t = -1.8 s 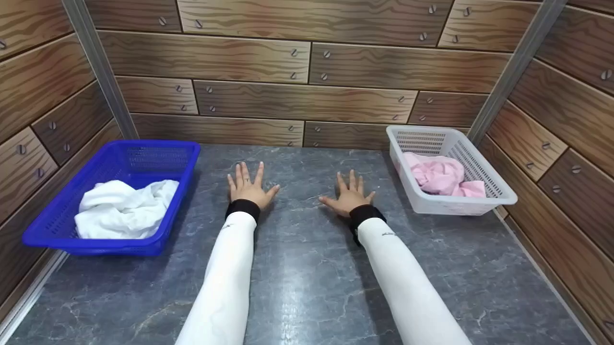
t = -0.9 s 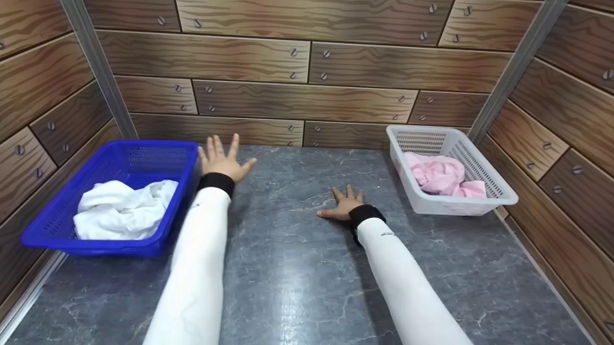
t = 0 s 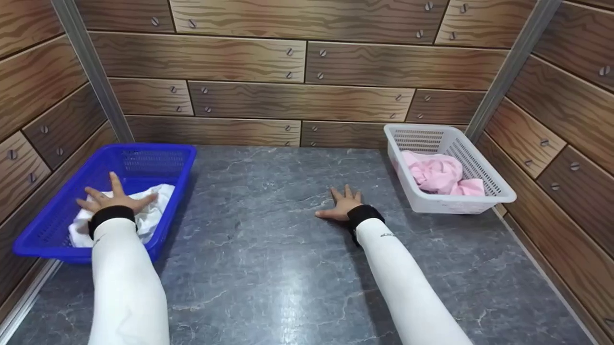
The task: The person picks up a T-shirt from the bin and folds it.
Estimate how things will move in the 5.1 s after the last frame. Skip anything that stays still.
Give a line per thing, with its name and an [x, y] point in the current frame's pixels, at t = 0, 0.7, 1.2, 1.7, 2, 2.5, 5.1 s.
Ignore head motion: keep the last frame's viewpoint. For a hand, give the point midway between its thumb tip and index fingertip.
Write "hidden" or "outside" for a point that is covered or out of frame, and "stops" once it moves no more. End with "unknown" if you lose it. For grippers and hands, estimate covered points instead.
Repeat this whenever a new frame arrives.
white T-shirt: [134, 213] [131, 203] [159, 147] [235, 143] [264, 167] [290, 194] [286, 191]
left hand: [151, 187] [138, 199] [164, 144] [237, 140] [266, 162] [288, 183] [213, 159]

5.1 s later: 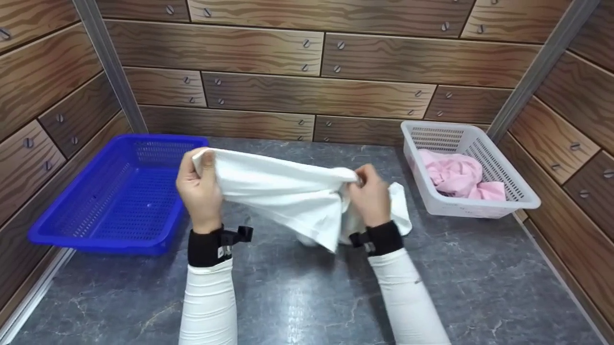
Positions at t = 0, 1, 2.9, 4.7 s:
white T-shirt: [302, 196] [270, 218] [319, 195] [316, 219]
left hand: [226, 156] [205, 124] [227, 239] [229, 262]
right hand: [357, 183] [369, 191] [413, 232] [430, 299]

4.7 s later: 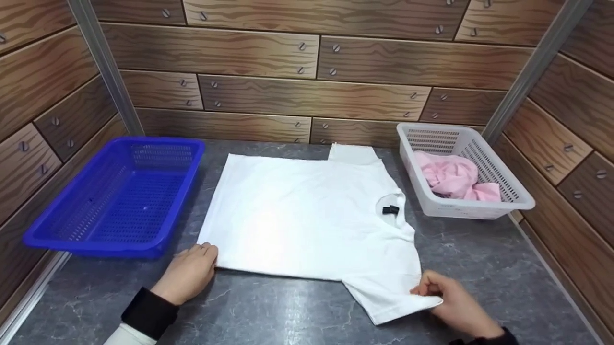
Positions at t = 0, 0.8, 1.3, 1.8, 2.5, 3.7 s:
white T-shirt: [312, 220] [312, 223] [312, 222] [315, 204] [311, 201] [313, 208]
left hand: [224, 264] [224, 263] [225, 264] [224, 214] [222, 214] [222, 234]
right hand: [426, 300] [420, 309] [424, 291] [419, 197] [405, 209] [394, 221]

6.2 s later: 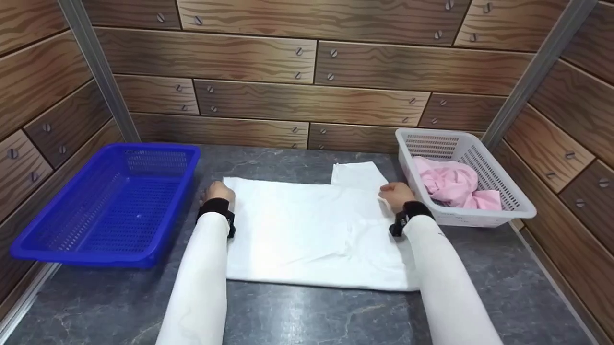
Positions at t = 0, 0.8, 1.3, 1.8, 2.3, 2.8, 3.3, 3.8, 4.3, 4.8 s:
white T-shirt: [315, 233] [313, 244] [312, 246] [313, 246] [313, 248] [314, 249] [314, 249] [313, 248] [313, 236] [314, 225]
left hand: [242, 194] [221, 216] [227, 225] [228, 227] [225, 231] [225, 231] [226, 226] [263, 233] unknown
right hand: [387, 195] [408, 232] [398, 223] [397, 220] [397, 250] [398, 251] [393, 222] [369, 251] unknown

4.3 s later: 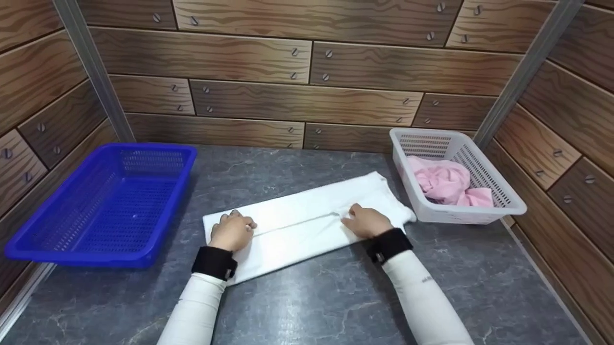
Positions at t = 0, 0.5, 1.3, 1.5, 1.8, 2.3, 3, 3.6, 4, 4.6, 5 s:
white T-shirt: [310, 234] [310, 224] [317, 224] [317, 224] [317, 224] [317, 223] [317, 223] [318, 220] [318, 218] [317, 223] [318, 231]

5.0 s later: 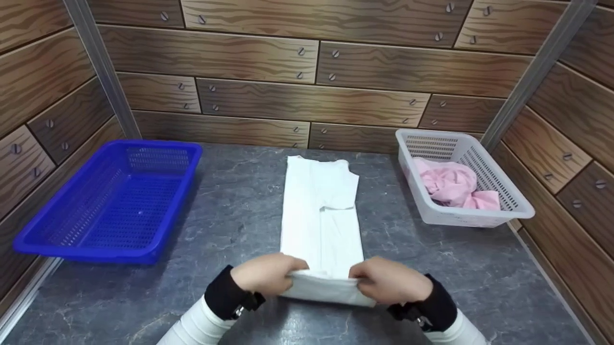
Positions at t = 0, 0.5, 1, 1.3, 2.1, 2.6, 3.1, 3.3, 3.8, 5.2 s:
white T-shirt: [322, 232] [323, 216] stops
left hand: [307, 281] [313, 215] [308, 206] [297, 200] [296, 250] [298, 251] [296, 254] [295, 253] [299, 258] [310, 261]
right hand: [366, 289] [357, 224] [348, 211] [358, 209] [371, 257] [370, 259] [370, 262] [371, 261] [351, 268] [355, 261]

